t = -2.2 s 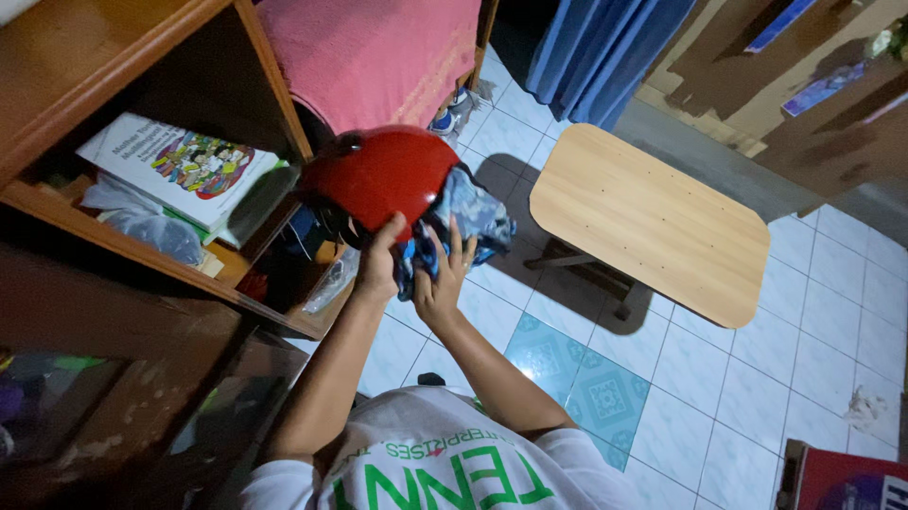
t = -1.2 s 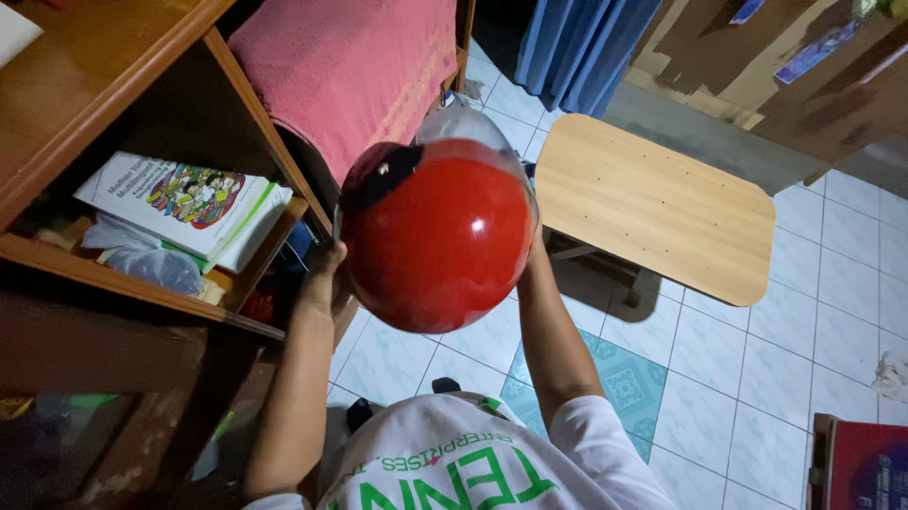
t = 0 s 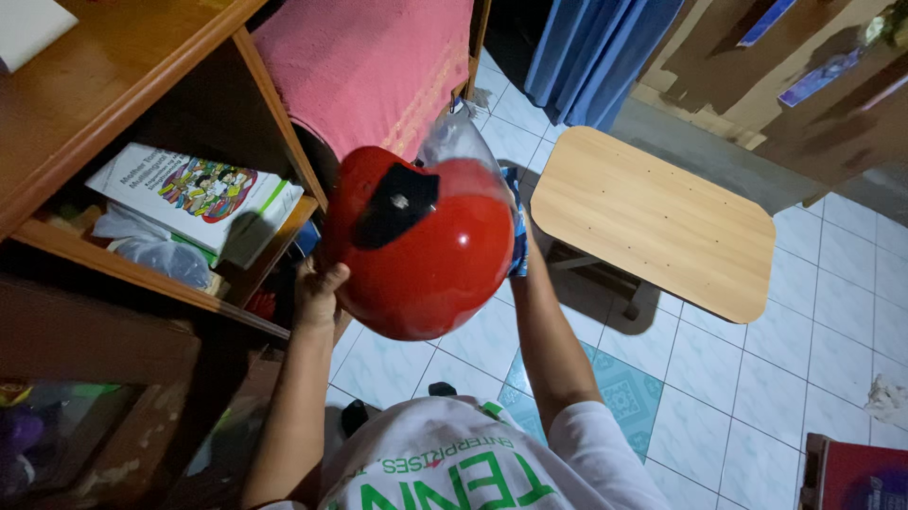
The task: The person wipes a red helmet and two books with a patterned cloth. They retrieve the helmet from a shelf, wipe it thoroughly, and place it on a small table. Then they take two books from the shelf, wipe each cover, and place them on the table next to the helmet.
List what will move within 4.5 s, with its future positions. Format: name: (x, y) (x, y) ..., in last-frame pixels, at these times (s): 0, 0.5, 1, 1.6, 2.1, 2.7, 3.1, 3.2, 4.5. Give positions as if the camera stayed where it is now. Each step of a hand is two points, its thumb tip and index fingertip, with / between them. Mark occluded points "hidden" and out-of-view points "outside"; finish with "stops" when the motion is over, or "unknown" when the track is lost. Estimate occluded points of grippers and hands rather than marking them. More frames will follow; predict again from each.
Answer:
red helmet with clear visor: (421, 238) (427, 248) (430, 252) (480, 232) (476, 209) (462, 251) (452, 257) (456, 260) (476, 274)
blue patterned cloth: (518, 234) (539, 228) (550, 247) (573, 246) (547, 258) (533, 269) (521, 311) (517, 325) (582, 329)
left hand: (343, 271)/(340, 233) (315, 241)/(349, 223) (335, 237)/(365, 216) (402, 271)/(434, 248) (403, 252)/(428, 252) (384, 296)/(408, 271) (391, 282)/(408, 262) (391, 278)/(407, 258) (422, 305)/(449, 299)
right hand: (497, 182)/(469, 185) (545, 172)/(502, 169) (549, 202)/(537, 193) (586, 208)/(575, 201) (576, 218)/(548, 213) (551, 221)/(537, 223) (542, 265)/(521, 264) (540, 279)/(517, 276) (612, 286)/(561, 271)

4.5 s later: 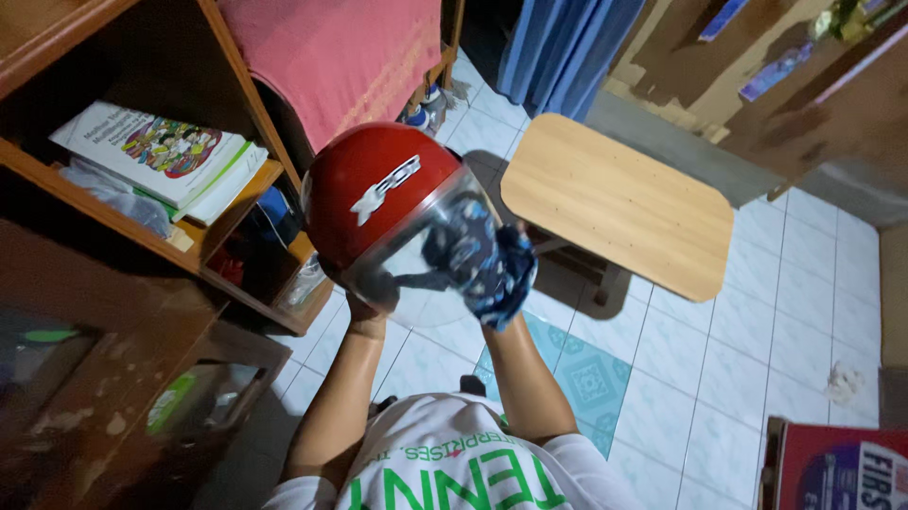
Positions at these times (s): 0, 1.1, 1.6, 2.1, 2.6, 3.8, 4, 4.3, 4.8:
red helmet with clear visor: (393, 215) (393, 174) (412, 205) (425, 230) (437, 250) (510, 210) (511, 228) (547, 246) (540, 243)
blue patterned cloth: (485, 262) (494, 234) (491, 183) (469, 204) (482, 215) (580, 224) (565, 198) (550, 202) (553, 189)
left hand: (347, 253)/(376, 248) (333, 226)/(357, 202) (434, 247)/(424, 221) (460, 279)/(449, 268) (457, 291)/(449, 267) (529, 258)/(527, 240) (536, 280)/(530, 264) (546, 297)/(545, 284) (511, 287)/(518, 263)
right hand: (514, 220)/(466, 205) (458, 255)/(475, 212) (466, 205)/(461, 170) (468, 182)/(470, 157) (474, 171)/(465, 180) (553, 250)/(559, 217) (549, 226)/(540, 195) (546, 185)/(530, 183) (542, 170)/(533, 174)

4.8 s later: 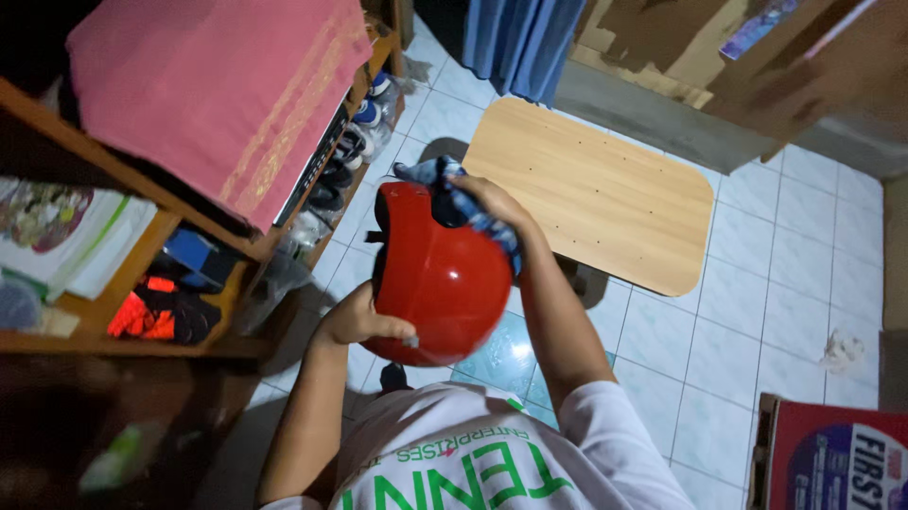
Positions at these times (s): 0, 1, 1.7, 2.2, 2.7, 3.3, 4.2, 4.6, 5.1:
red helmet with clear visor: (440, 276) (448, 191) (516, 180) (510, 185) (530, 176) (513, 161) (549, 156) (552, 160) (556, 158)
blue patterned cloth: (468, 203) (519, 215) (630, 152) (558, 131) (634, 151) (632, 168) (605, 193) (592, 205) (589, 208)
left hand: (406, 332)/(418, 300) (474, 236)/(465, 207) (451, 199)/(462, 171) (523, 165)/(512, 160) (472, 150)/(470, 151) (456, 138)/(476, 118) (449, 185)/(459, 192) (469, 183)/(470, 190) (494, 174)/(492, 183)
right hand: (451, 185)/(447, 186) (520, 220)/(532, 201) (593, 115)/(569, 111) (546, 134)/(552, 117) (592, 123)/(568, 121) (609, 136)/(613, 114) (610, 163)/(594, 166) (597, 181)/(587, 180) (596, 185)/(588, 183)

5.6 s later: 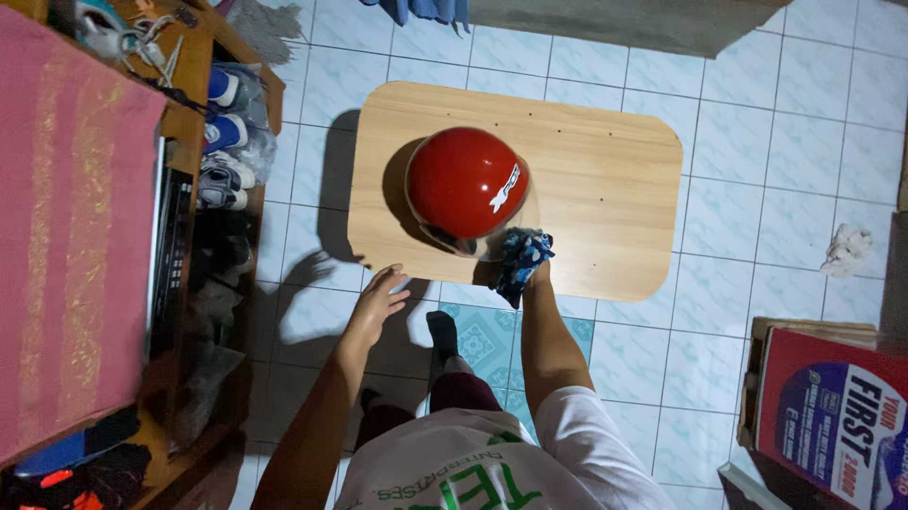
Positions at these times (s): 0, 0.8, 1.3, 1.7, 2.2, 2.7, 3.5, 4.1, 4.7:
blue patterned cloth: (521, 262) (527, 257) (479, 263) (297, 378) outside outside outside outside outside
left hand: (395, 272)/(398, 266) (428, 264)/(427, 256) (396, 269)/(398, 255) (258, 381)/(270, 339) outside outside outside outside outside
right hand: (530, 225)/(520, 223) (541, 227)/(535, 218) (520, 241)/(486, 226) (325, 360)/(258, 360) outside (101, 486)/outside outside outside outside

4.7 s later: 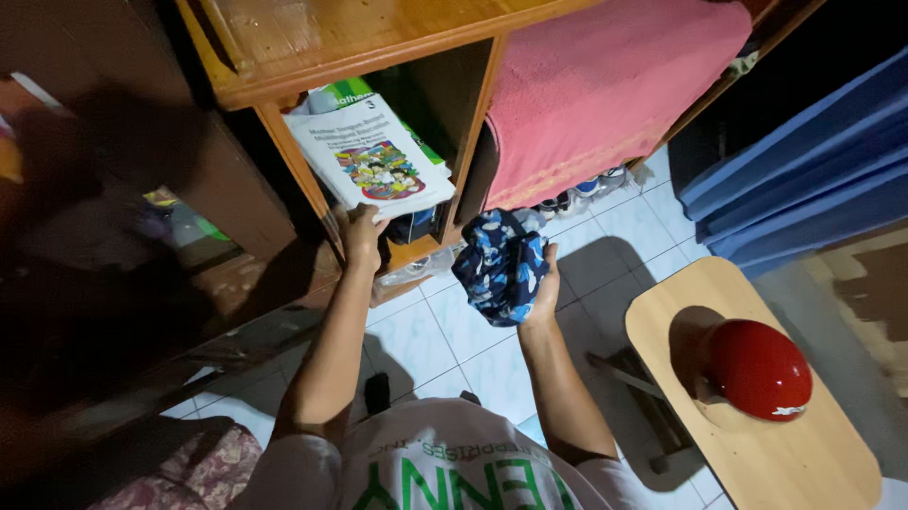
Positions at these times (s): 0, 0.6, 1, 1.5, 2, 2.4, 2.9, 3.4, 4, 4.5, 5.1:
blue patterned cloth: (502, 265) (522, 248) (488, 256) (542, 253) (574, 263) (601, 319) (620, 314) (598, 276) (504, 218) (586, 164) (567, 82)
white illustrated textbook: (369, 156) (415, 222) (481, 287) (521, 298) (554, 283) (566, 290) (555, 315) (543, 293) (479, 204) (509, 161) (531, 136)
left hand: (374, 209)/(348, 196) (378, 278)/(367, 257) (424, 322)/(420, 291) (468, 318)/(468, 291) (497, 304)/(497, 281) (497, 305)/(498, 283) (516, 314)/(525, 278) (511, 293)/(507, 252) (464, 218)/(457, 192) (486, 171)/(477, 146) (501, 140)/(486, 119)
right hand: (551, 241)/(517, 228) (567, 232)/(519, 213) (464, 241)/(479, 206) (539, 236)/(557, 211) (570, 244)/(597, 230) (631, 289)/(596, 270) (643, 284)/(616, 281) (614, 275)/(595, 291) (489, 228)/(508, 209) (611, 154)/(595, 144) (530, 97)/(555, 75)

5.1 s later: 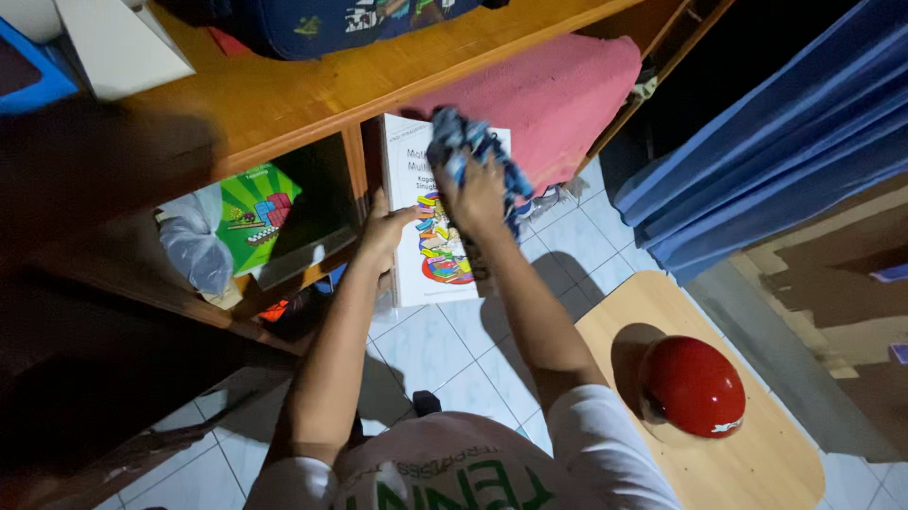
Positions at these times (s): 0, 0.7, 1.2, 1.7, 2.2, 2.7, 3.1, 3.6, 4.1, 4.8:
blue patterned cloth: (475, 159) (456, 160) (458, 158) (454, 168) (455, 165) (450, 170) (450, 204) (486, 245) (501, 220) (470, 180)
white illustrated textbook: (444, 213) (434, 206) (432, 203) (428, 204) (431, 205) (431, 208) (429, 205) (435, 182) (448, 169) (443, 164)
left hand: (416, 215)/(401, 191) (408, 203)/(383, 179) (409, 199)/(393, 172) (407, 198)/(395, 172) (408, 197)/(398, 176) (408, 204)/(386, 175) (408, 202)/(388, 168) (404, 177)/(395, 146) (388, 213)/(402, 203) (387, 216)/(411, 214)
right hand: (440, 175)/(464, 151) (416, 178)/(438, 158) (419, 176)/(442, 157) (411, 186)/(439, 166) (413, 180)/(440, 162) (412, 183)/(438, 168) (422, 212)/(442, 209) (497, 208)/(484, 216) (498, 195)/(502, 202) (436, 173)/(474, 159)

